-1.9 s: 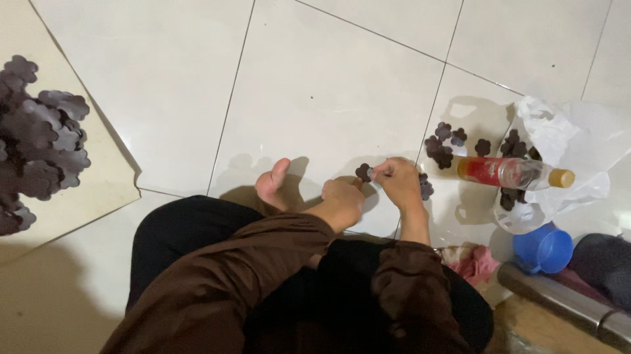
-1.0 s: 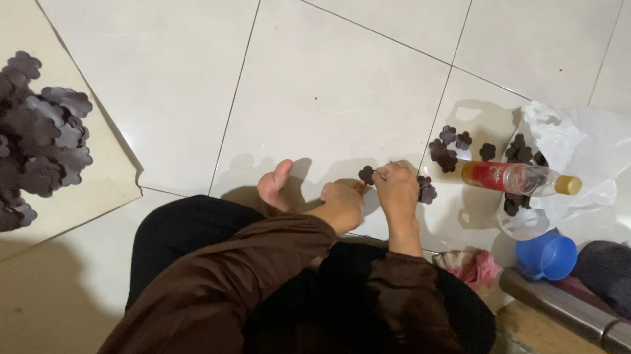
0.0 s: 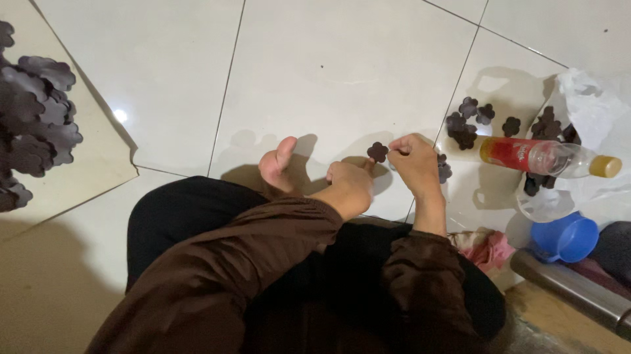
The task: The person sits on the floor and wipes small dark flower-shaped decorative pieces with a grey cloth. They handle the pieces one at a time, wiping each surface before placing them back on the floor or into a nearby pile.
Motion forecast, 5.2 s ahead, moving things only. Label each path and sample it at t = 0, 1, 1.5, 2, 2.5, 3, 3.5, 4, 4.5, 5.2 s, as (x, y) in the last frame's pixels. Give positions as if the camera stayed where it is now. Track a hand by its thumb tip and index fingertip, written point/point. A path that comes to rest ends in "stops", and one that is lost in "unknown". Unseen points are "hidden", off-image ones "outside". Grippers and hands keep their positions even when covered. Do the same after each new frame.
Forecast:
dark flower-shaped piece: (378, 151) (377, 153) (399, 135) (385, 142) (387, 135) (384, 139) stops
small grey cloth: (399, 151) (396, 152) (423, 144) (418, 138) (384, 137) (384, 140) (380, 140) (393, 137) (390, 138) (414, 143)
left hand: (352, 203)/(371, 157) (348, 207)/(370, 158) (348, 204)/(372, 149) (350, 199)/(373, 146) (353, 196)/(374, 146) (355, 192)/(366, 159) (357, 192)/(362, 173) (356, 189)/(373, 143) stops
right hand: (391, 153)/(394, 147) (389, 155)/(389, 144) (404, 144)/(408, 138) (401, 134)/(407, 126) (382, 140)/(388, 134) (385, 142)/(391, 141) (379, 140)/(384, 140) (390, 139)/(397, 141) (388, 139)/(397, 144) (407, 141)/(415, 143)

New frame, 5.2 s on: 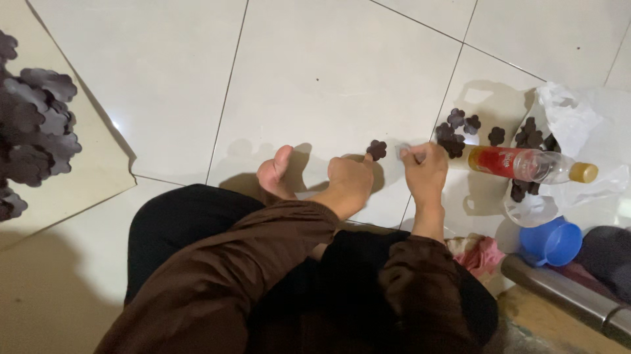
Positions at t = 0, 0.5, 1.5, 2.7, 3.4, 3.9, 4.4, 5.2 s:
dark flower-shaped piece: (377, 149) (374, 160) (369, 164) (370, 159) stops
small grey cloth: (405, 152) (388, 155) (370, 159) (381, 161) (386, 159) stops
plastic bottle with red label and yellow cap: (529, 164) (529, 164) (529, 164) (529, 164) (529, 164) (526, 158) (463, 144) (471, 147)
left hand: (352, 196)/(366, 151) (346, 200)/(365, 150) (344, 210)/(356, 181) (348, 207)/(360, 177) (350, 195)/(355, 177) (345, 198)/(364, 157) (349, 203)/(365, 173) (354, 202)/(368, 181)
right hand: (399, 150)/(407, 152) (387, 153)/(393, 152) (375, 152)/(378, 150) (382, 159)/(384, 161) (414, 155)/(418, 149) (490, 145)/(551, 135) (455, 153)/(475, 128) (464, 148)/(465, 129)

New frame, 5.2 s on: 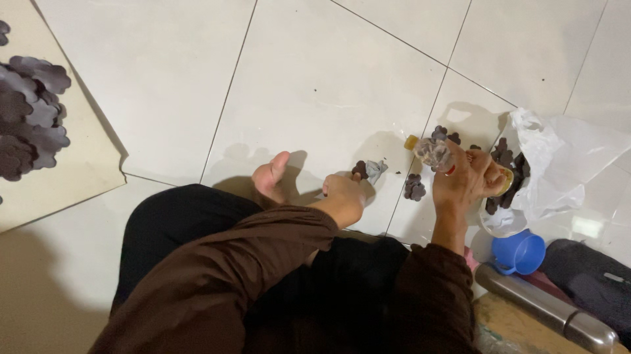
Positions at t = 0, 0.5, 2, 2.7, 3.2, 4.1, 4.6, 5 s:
dark flower-shaped piece: (360, 170) (360, 170) (357, 170) (359, 170) (357, 170) (346, 168) stops
small grey cloth: (375, 170) (375, 170) (370, 171) (408, 162) (405, 158) (404, 147) (407, 142) (411, 142)
plastic bottle with red label and yellow cap: (452, 162) (469, 158) (499, 179) stops
left hand: (340, 210)/(354, 191) (337, 210)/(353, 182) (339, 214)/(343, 201) (329, 208)/(349, 176) (329, 207)/(345, 179) (324, 200)/(337, 172) stops
right hand: (444, 162)/(445, 146) (446, 167)/(483, 150) (367, 178)/(366, 163) (414, 159)/(409, 154) (406, 157)/(407, 148) (411, 148)/(410, 133) stops

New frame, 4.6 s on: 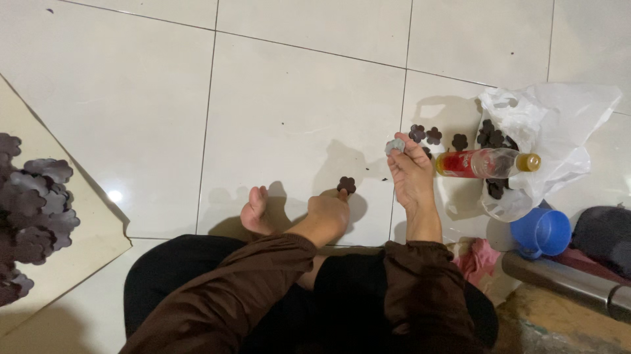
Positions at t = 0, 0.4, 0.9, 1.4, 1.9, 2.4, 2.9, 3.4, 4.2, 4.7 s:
small grey cloth: (394, 148) (396, 147) (395, 146) (392, 143) (384, 163) (380, 165) (356, 185) (351, 178) (347, 182) (347, 184)
left hand: (329, 222)/(339, 189) (329, 222)/(339, 190) (327, 223)/(339, 189) (327, 222)/(340, 189) (337, 226)/(340, 189) (327, 228)/(341, 190) (333, 229)/(340, 202) (332, 235)/(337, 216) (334, 233)/(336, 223) (338, 230)/(340, 220)
right hand: (395, 151)/(399, 136) (398, 150)/(397, 136) (399, 150)/(395, 138) (396, 149)/(397, 137) (379, 162)/(383, 159) (369, 166)/(373, 163) (353, 185)/(355, 183) (346, 182)/(346, 178) stops

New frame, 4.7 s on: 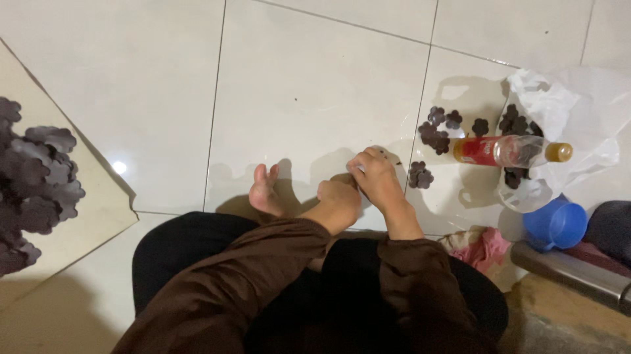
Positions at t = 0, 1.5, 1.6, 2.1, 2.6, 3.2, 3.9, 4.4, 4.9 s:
small grey cloth: (357, 166) (378, 171) (374, 172) (391, 165) (395, 157) (386, 159) (363, 162) (363, 167) (361, 171)
left hand: (344, 212)/(346, 202) (341, 206)/(348, 178) (344, 201)/(346, 186) (352, 169)/(353, 162) (353, 166)/(355, 155) (343, 159)/(345, 150) (342, 156)/(337, 139) stops
right hand: (355, 162)/(357, 161) (365, 174)/(369, 173) (364, 173)/(368, 173) (376, 164)/(379, 163) (385, 152)/(390, 152) (373, 155)/(377, 152) (359, 160)/(360, 157) (358, 166)/(359, 165) (357, 167)/(358, 167)

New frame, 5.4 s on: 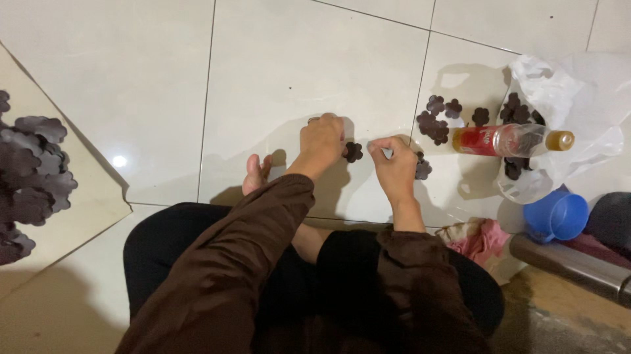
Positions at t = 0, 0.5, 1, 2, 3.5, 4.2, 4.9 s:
dark flower-shaped piece: (352, 151) (350, 151) (352, 151) (352, 150) (363, 197) (358, 122) (361, 129)
small grey cloth: (384, 151) (364, 151) (371, 142) (393, 159) (390, 162) (385, 139) (378, 133)
left hand: (342, 150)/(338, 139) (344, 151)/(339, 137) (344, 149)/(340, 137) (349, 144)/(354, 130) (354, 205)/(370, 190) (354, 117)/(364, 106) (365, 132)/(373, 133)
right hand: (366, 152)/(366, 150) (358, 150)/(361, 148) (362, 141)/(365, 141) (379, 149)/(382, 148) (394, 146)/(394, 141) (391, 130)/(391, 122) (376, 131)/(380, 123)

